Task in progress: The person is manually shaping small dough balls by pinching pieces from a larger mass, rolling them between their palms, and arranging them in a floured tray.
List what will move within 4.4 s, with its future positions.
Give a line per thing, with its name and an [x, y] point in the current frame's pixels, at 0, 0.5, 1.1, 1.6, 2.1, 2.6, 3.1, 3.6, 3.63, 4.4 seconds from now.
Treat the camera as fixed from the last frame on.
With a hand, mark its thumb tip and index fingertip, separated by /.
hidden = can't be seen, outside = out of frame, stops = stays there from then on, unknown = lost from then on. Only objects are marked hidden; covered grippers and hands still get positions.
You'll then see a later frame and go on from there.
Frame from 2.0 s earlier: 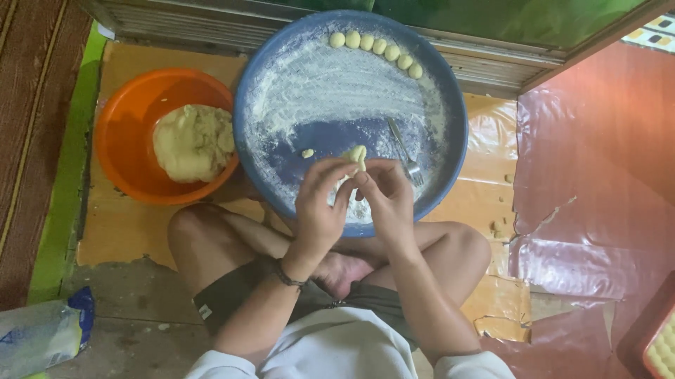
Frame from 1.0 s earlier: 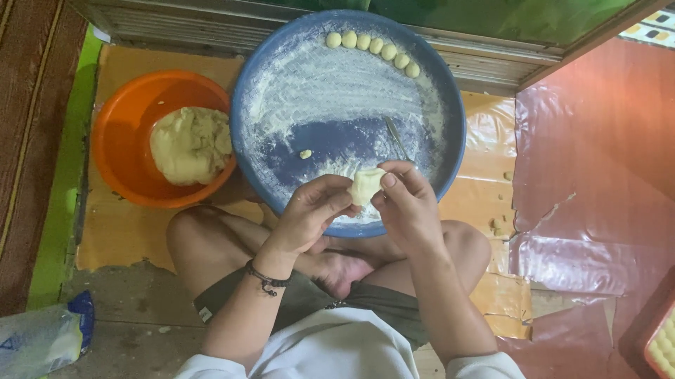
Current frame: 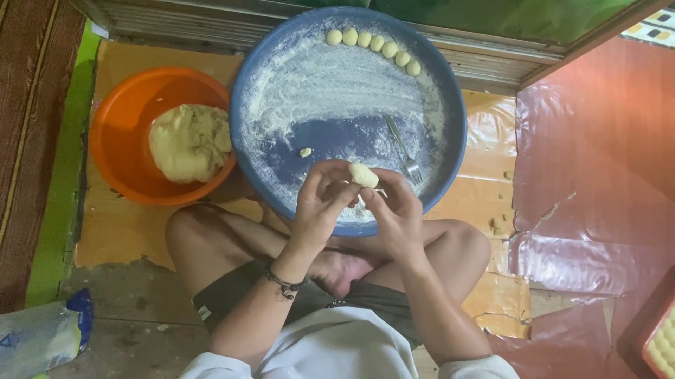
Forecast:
small dough ball: [363, 176] [366, 177] [362, 186] [372, 181] [364, 185] [359, 167] [355, 162] [370, 161] [367, 162] [355, 174]
left hand: [357, 185]/[350, 168] [349, 181]/[349, 174] [364, 200]/[354, 176] [366, 204]/[361, 184] [357, 197]/[353, 183] [353, 177]/[344, 172] [351, 175]/[348, 177] [344, 178]/[350, 162] [346, 177]/[349, 156] [345, 184]/[352, 159]
right hand: [365, 190]/[368, 171] [377, 181]/[379, 170] [375, 187]/[365, 190] [385, 187]/[387, 177] [374, 194]/[380, 178] [365, 184]/[373, 172] [361, 179]/[359, 170] [378, 165]/[380, 159] [378, 164]/[378, 158] [376, 176]/[368, 168]

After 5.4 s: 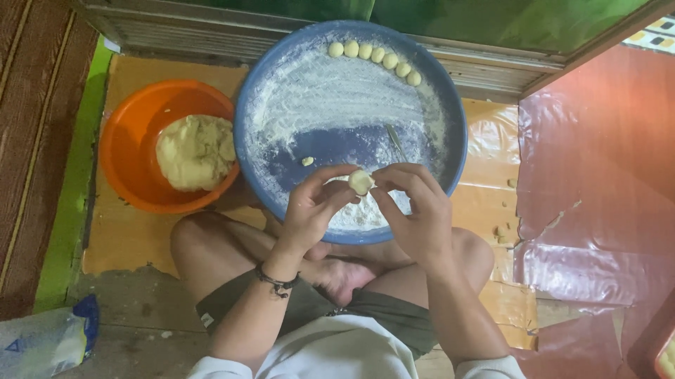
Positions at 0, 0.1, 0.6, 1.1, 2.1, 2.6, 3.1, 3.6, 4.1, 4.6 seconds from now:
small dough ball: [361, 182] [361, 184] [365, 184] [359, 186] [357, 187] [358, 188] [349, 179] [348, 182] [321, 183] [335, 187]
left hand: [354, 193]/[355, 165] [357, 194]/[357, 166] [360, 199]/[361, 174] [356, 197]/[356, 170] [352, 198]/[352, 171] [356, 199]/[356, 175] [345, 184]/[352, 164] [348, 182]/[354, 161] [311, 162]/[324, 169] [318, 171]/[346, 148]
right hand: [375, 185]/[375, 173] [375, 186]/[373, 177] [381, 187]/[379, 182] [374, 187]/[369, 182] [371, 189]/[370, 178] [373, 191]/[371, 185] [365, 195]/[357, 176] [365, 195]/[363, 169] [356, 207]/[360, 180] [341, 198]/[346, 173]

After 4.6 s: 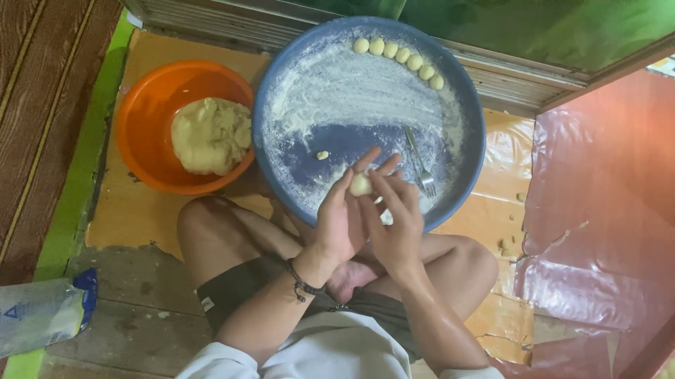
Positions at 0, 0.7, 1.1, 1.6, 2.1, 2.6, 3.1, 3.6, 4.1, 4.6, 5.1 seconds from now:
small dough ball: [360, 185] [370, 191] [356, 176] [341, 204] [346, 202] [351, 201] [365, 213] [364, 212] [359, 229] [366, 219] [459, 112]
left hand: [346, 168]/[375, 147] [358, 179]/[381, 182] [349, 176]/[365, 148] [336, 170]/[363, 155] [358, 197]/[376, 172] [357, 174]/[370, 138] [377, 183]/[391, 143] [374, 194]/[389, 149] [353, 182]/[384, 170] [350, 173]/[384, 164] [373, 205]/[379, 202]
right hand: [363, 197]/[373, 172] [370, 201]/[398, 159] [369, 202]/[390, 167] [355, 214]/[355, 182] [345, 231]/[345, 181] [418, 209]/[423, 168] [446, 257]/[461, 170] [429, 221]/[458, 184] [359, 233]/[354, 209] [367, 225]/[363, 204] [465, 113]/[464, 99]

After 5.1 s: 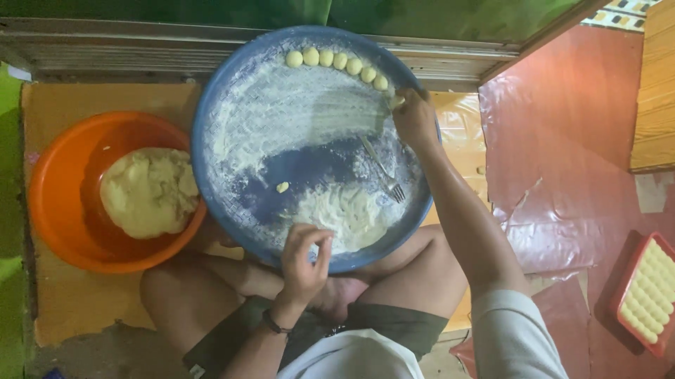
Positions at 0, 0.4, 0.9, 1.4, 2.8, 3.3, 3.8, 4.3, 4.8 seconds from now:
small dough ball: [397, 102] [391, 97] [378, 92] stops
fist-sized dough lump: hidden hidden hidden hidden [200, 154] [414, 103] [347, 148] [336, 169] [325, 190]
left hand: [330, 238]/[335, 233] [331, 237]/[339, 232] [300, 240]/[304, 235] [168, 204]/[118, 152] [165, 192]/[128, 162] [156, 198]/[122, 159] [147, 171]/[135, 162] [330, 157]/[330, 130] [318, 169]/[334, 167]
right hand: [402, 109]/[398, 95] [390, 103]/[396, 88] [273, 194]/[264, 188] [148, 177]/[134, 163] [204, 158]/[193, 125] [425, 121]/[425, 66] [362, 160]/[360, 144] [348, 164]/[332, 129] [349, 167]/[343, 116]

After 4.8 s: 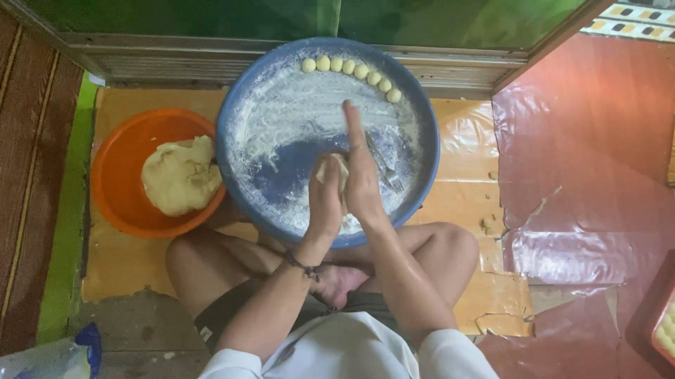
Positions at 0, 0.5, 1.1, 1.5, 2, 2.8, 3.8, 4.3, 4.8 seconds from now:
fist-sized dough lump: [335, 174] [334, 190] [323, 170] [335, 183] [326, 176] [339, 170] [346, 186] [337, 182] [350, 197]
left hand: [331, 156]/[346, 158] [306, 175]/[316, 119] [326, 150]/[324, 151] [345, 180]/[348, 145] [325, 149]/[318, 161] [316, 136]/[314, 151] [348, 191]/[338, 167] [337, 182]/[333, 165] [351, 190]/[368, 158]
right hand: [353, 150]/[350, 108] [370, 159]/[368, 106] [344, 182]/[348, 145] [334, 200]/[341, 176] [340, 168]/[343, 171] [392, 143]/[372, 154] [358, 189]/[360, 183] [335, 198]/[331, 178] [339, 204]/[355, 205]

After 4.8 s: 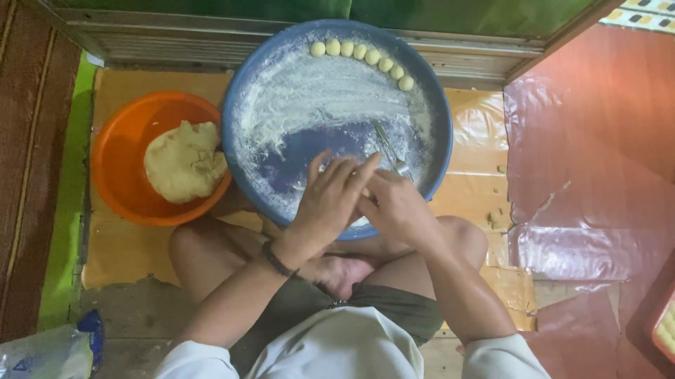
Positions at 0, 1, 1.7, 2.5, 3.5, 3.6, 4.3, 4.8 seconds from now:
fist-sized dough lump: [365, 192] [300, 144] [285, 137] stops
small dough piece: hidden [421, 144] hidden hidden [365, 173] [359, 173] [355, 175] [358, 183]
left hand: [365, 184]/[385, 152] [324, 163]/[301, 134] [293, 114]/[320, 116] [343, 174]/[373, 163] [367, 187]/[363, 158] [359, 179]/[357, 159] [350, 174]/[351, 164] [351, 174]/[349, 182]
right hand: [352, 199]/[368, 200] [421, 139]/[409, 127] [360, 180]/[387, 127] [351, 174]/[375, 114] [377, 170]/[372, 162] [380, 172]/[369, 157] [360, 187]/[363, 165] [367, 185]/[362, 175]

